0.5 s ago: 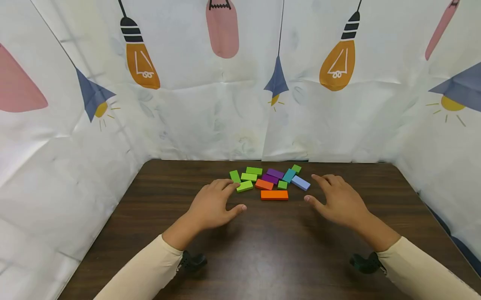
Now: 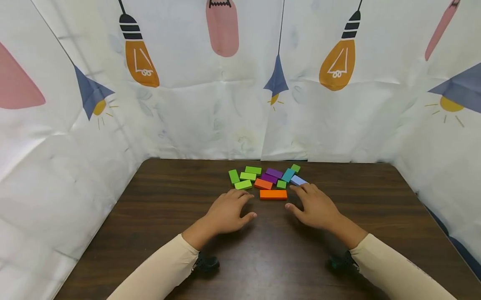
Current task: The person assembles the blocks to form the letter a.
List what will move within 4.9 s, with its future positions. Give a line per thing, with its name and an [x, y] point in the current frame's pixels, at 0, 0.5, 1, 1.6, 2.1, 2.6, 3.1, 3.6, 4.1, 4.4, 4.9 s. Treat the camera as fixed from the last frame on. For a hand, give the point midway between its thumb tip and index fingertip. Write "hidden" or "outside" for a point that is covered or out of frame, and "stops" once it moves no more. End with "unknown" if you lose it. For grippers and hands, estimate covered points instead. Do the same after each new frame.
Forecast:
small green square block: [281, 184] [281, 184] [281, 184] [281, 184] [281, 182] [291, 190] [294, 194] [298, 197] [301, 199] [297, 204] [286, 209]
left hand: [248, 207] [255, 207] [260, 207] [259, 210] [259, 208] [259, 208] [264, 206] [268, 204] [273, 203] stops
right hand: [282, 198] [272, 206] [274, 205] [277, 204] [281, 189] [287, 195] [290, 196] [294, 200] [297, 202] [293, 207] [281, 212]

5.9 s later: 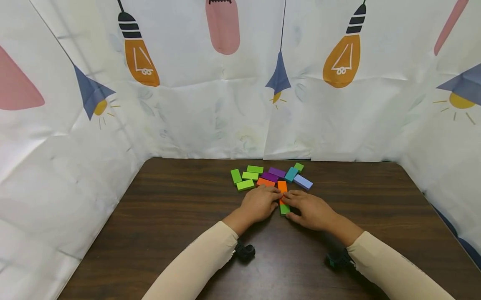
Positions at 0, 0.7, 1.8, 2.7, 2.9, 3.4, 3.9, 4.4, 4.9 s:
left hand: [274, 201] [267, 187] [266, 190] [264, 185] [256, 183] [251, 179] [252, 179] [249, 184] [251, 186]

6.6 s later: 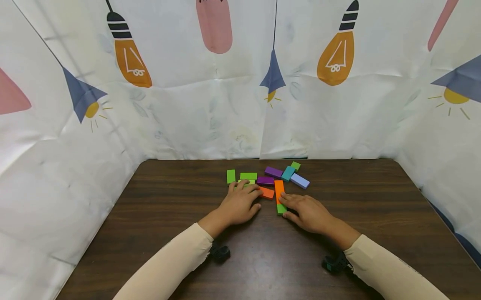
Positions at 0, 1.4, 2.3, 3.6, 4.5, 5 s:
red-orange block: [267, 193] [265, 206] [277, 231] [284, 225] stops
left hand: [255, 200] [258, 210] [271, 236] [275, 231] [269, 224] [246, 194]

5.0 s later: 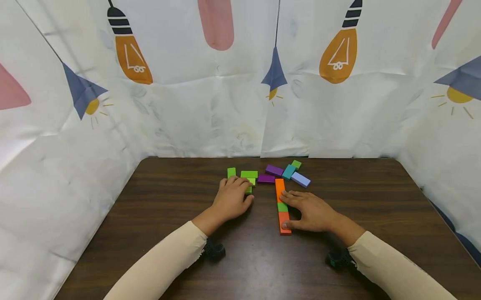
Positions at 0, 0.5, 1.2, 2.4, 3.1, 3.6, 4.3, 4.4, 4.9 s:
lime green block: [248, 190] [248, 189] [245, 195] [247, 208] [263, 208] [270, 209] stops
lime green block: [250, 181] [251, 181] [249, 188] stops
left hand: [247, 192] [244, 190] [240, 197] [240, 209] [257, 211] [261, 213] stops

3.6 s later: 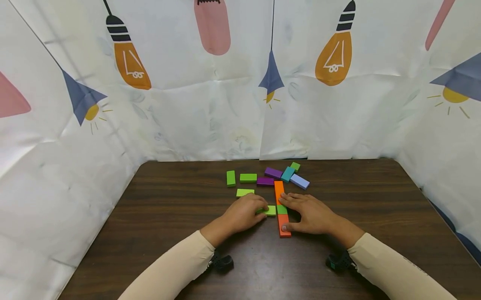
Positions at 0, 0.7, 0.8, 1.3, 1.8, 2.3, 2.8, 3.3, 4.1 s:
left hand: [260, 215] [262, 215] [262, 215] [263, 215] [262, 216] [263, 216] [253, 204] [239, 197] [235, 198]

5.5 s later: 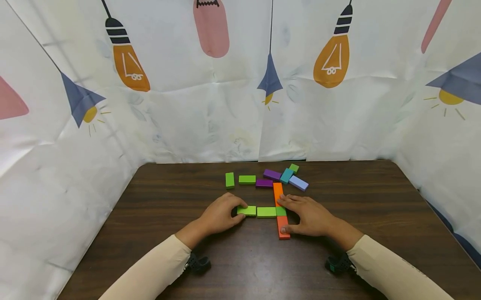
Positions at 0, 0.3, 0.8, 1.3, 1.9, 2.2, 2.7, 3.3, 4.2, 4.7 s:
green rectangular block: [229, 180] [229, 180] [229, 180] [229, 180] [229, 180] [229, 180] [230, 181] [229, 188] [230, 207] [232, 219]
left hand: [239, 214] [239, 215] [240, 216] [238, 210] [221, 189] [222, 184] [223, 184] [220, 191] [220, 212] [222, 224]

